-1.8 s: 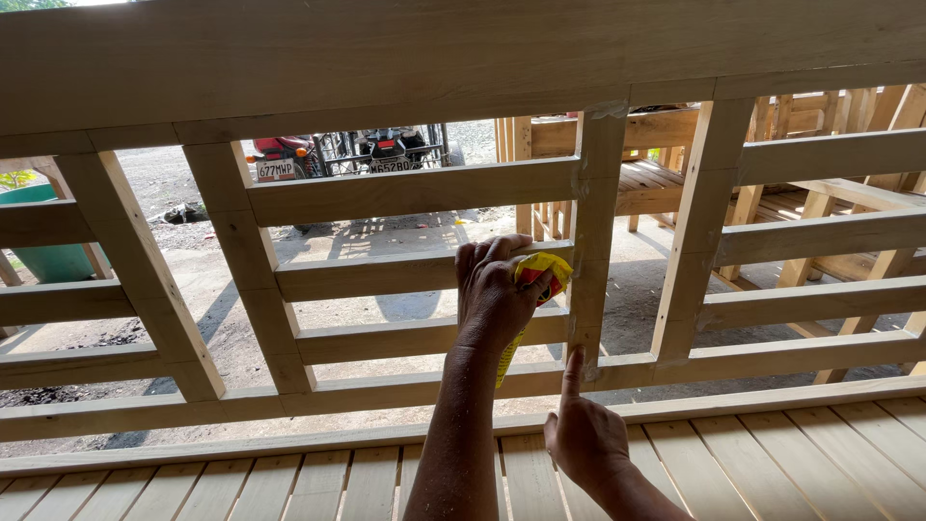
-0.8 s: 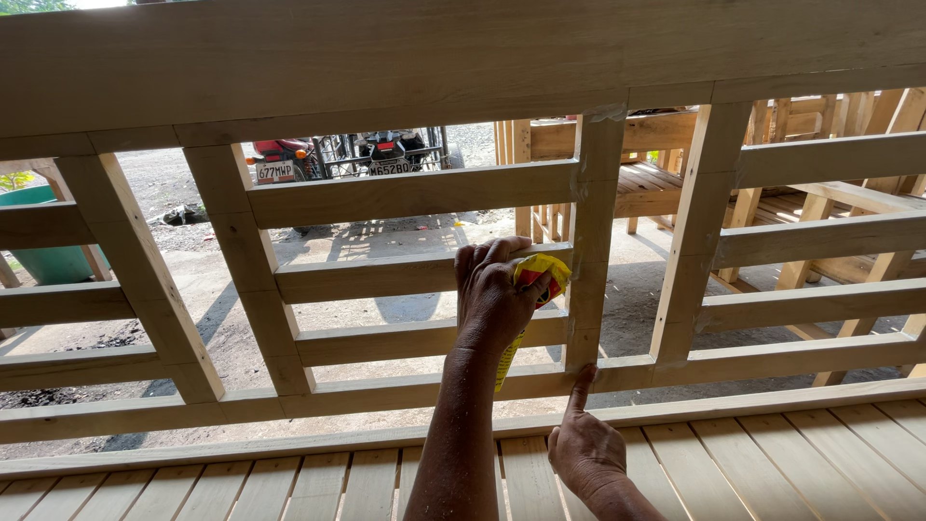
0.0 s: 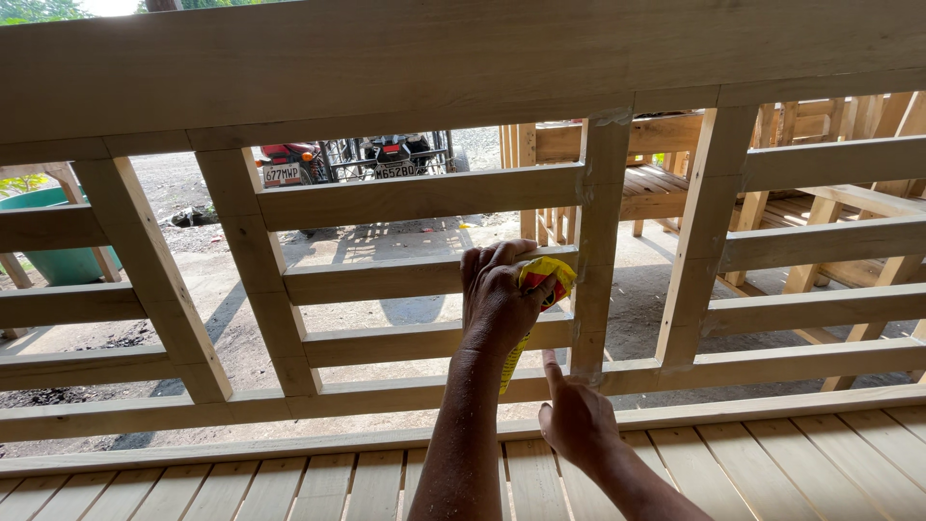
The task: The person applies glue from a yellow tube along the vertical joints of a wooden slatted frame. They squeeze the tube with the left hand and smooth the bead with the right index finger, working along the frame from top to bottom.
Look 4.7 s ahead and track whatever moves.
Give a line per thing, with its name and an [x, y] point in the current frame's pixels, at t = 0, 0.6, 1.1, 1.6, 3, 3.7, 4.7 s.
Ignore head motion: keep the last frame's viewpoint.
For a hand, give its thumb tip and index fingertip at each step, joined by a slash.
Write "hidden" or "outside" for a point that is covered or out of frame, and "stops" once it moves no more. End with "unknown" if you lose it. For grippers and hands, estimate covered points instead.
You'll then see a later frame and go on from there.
right hand: [554, 414]/[559, 354] [549, 383]/[586, 321] [546, 401]/[588, 337] [564, 426]/[591, 356] [577, 344]/[577, 307] [591, 324]/[576, 301] [577, 430]/[602, 377]

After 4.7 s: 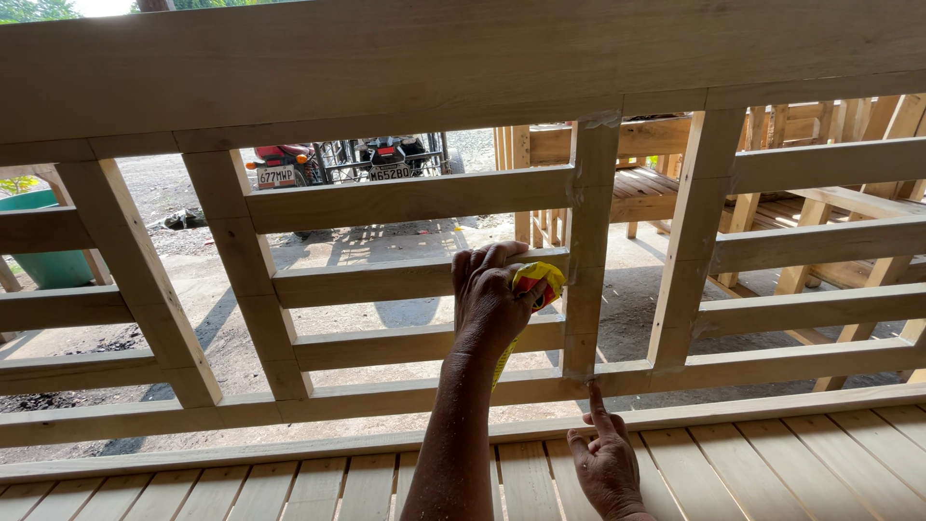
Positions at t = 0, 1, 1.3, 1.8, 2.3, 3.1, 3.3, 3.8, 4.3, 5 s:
right hand: [571, 432]/[596, 379] [552, 450]/[585, 382] [561, 445]/[598, 380] [577, 450]/[588, 377] [574, 457]/[576, 387] [576, 457]/[596, 385] [562, 462]/[566, 386] [580, 460]/[582, 388] [585, 455]/[578, 386] [587, 446]/[613, 377]

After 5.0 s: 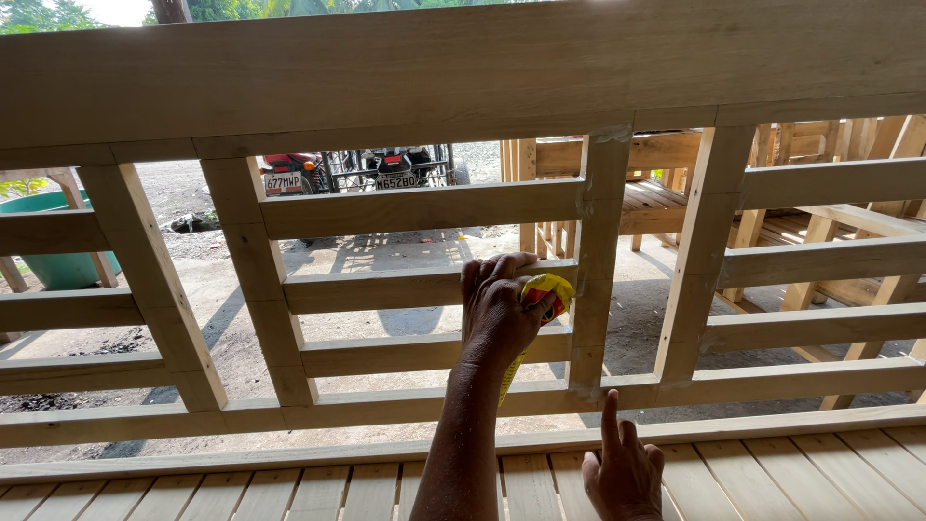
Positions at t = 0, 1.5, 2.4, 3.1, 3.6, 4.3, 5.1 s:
yellow glue tube: [538, 311] [536, 314] [520, 359] [508, 348] [510, 287] [503, 309] [499, 314]
left hand: [557, 296]/[542, 281] [556, 295]/[542, 279] [527, 309]/[533, 319] [513, 297]/[514, 298] [515, 268]/[506, 268] [525, 286]/[508, 272] [523, 287]/[502, 263]
right hand: [590, 459]/[618, 390] [585, 453]/[586, 389] [560, 332]/[547, 310] [551, 315]/[529, 300] [590, 285]/[569, 262] [621, 237]/[573, 204] [623, 225]/[568, 212]

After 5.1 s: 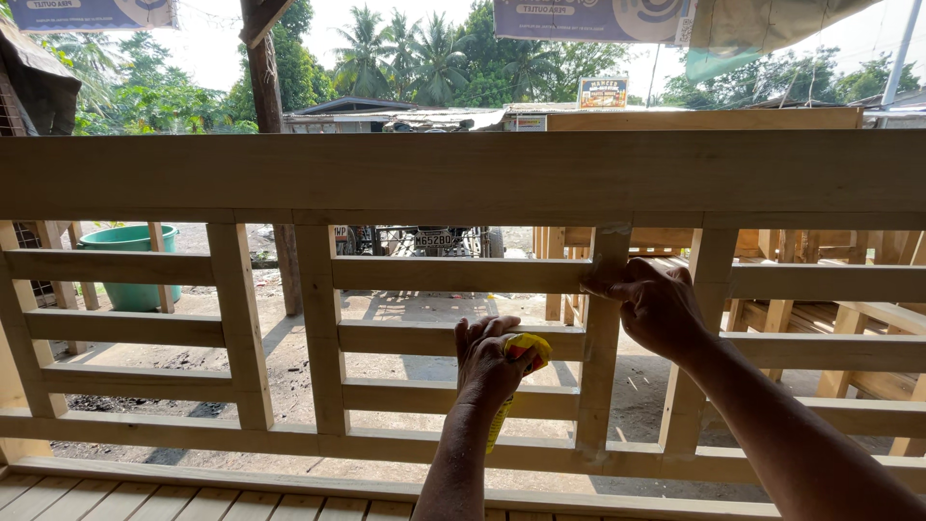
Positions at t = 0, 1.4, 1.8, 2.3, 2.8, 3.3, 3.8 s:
yellow glue tube: [518, 370] [487, 369] [488, 368] [519, 396] [451, 376] [458, 376] [427, 376]
left hand: [542, 347]/[524, 324] [522, 335]/[490, 299] [524, 333]/[491, 300] [561, 347]/[540, 321] [476, 366]/[466, 350] [470, 368]/[458, 361] [435, 341]/[433, 336]
right hand: [637, 299]/[586, 283] [601, 335]/[589, 252] [587, 337]/[583, 247] [500, 294]/[504, 221] [475, 280]/[473, 241] [463, 290]/[464, 257] [427, 256]/[399, 222]

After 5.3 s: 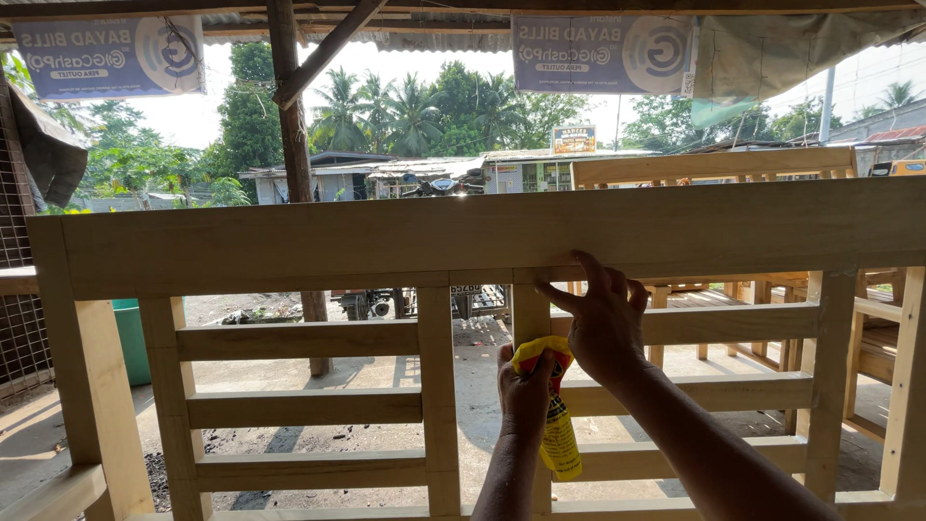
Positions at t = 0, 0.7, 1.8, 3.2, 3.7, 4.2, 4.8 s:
left hand: [551, 343]/[541, 343] [551, 345]/[542, 346] [553, 346]/[545, 346] [550, 351]/[543, 351] [549, 358]/[534, 349] stops
right hand: [585, 310]/[542, 285] [570, 307]/[531, 289] [571, 315]/[519, 280] [570, 315]/[531, 286] [594, 316]/[541, 282] [578, 316]/[561, 288] [555, 314]/[551, 284]

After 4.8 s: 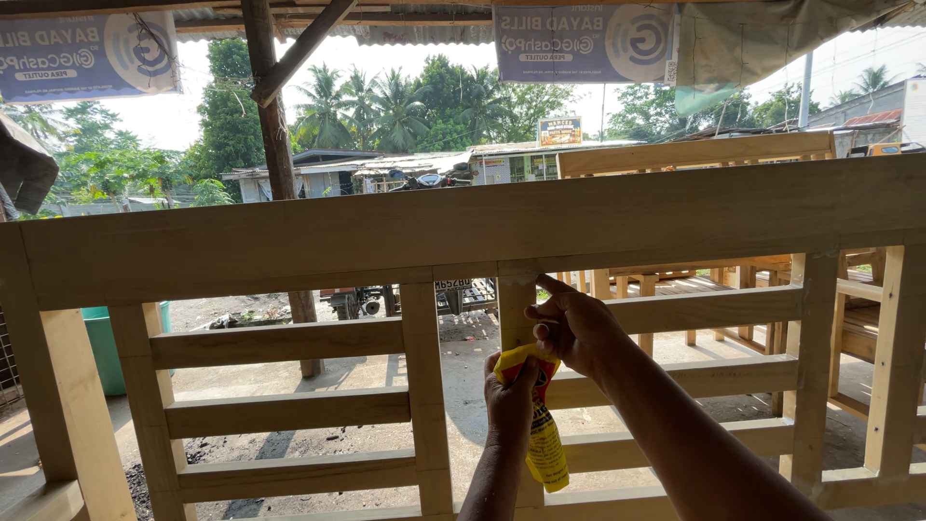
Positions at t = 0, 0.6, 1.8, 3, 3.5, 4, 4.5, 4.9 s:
yellow glue tube: [540, 415] [541, 416] [532, 402] [533, 403] [530, 407] [530, 406] [530, 406] [518, 400]
left hand: [533, 353]/[521, 347] [535, 354]/[523, 348] [520, 345]/[511, 335] [520, 346]/[511, 334] [518, 349]/[510, 338] [516, 349]/[515, 342] [516, 349]/[520, 351] [504, 344]/[505, 339]
right hand: [543, 307]/[539, 277] [551, 318]/[541, 278] [549, 310]/[541, 277] [548, 314]/[542, 280] [542, 321]/[546, 265] [565, 322]/[540, 269] [525, 329]/[498, 277] [582, 331]/[550, 282]

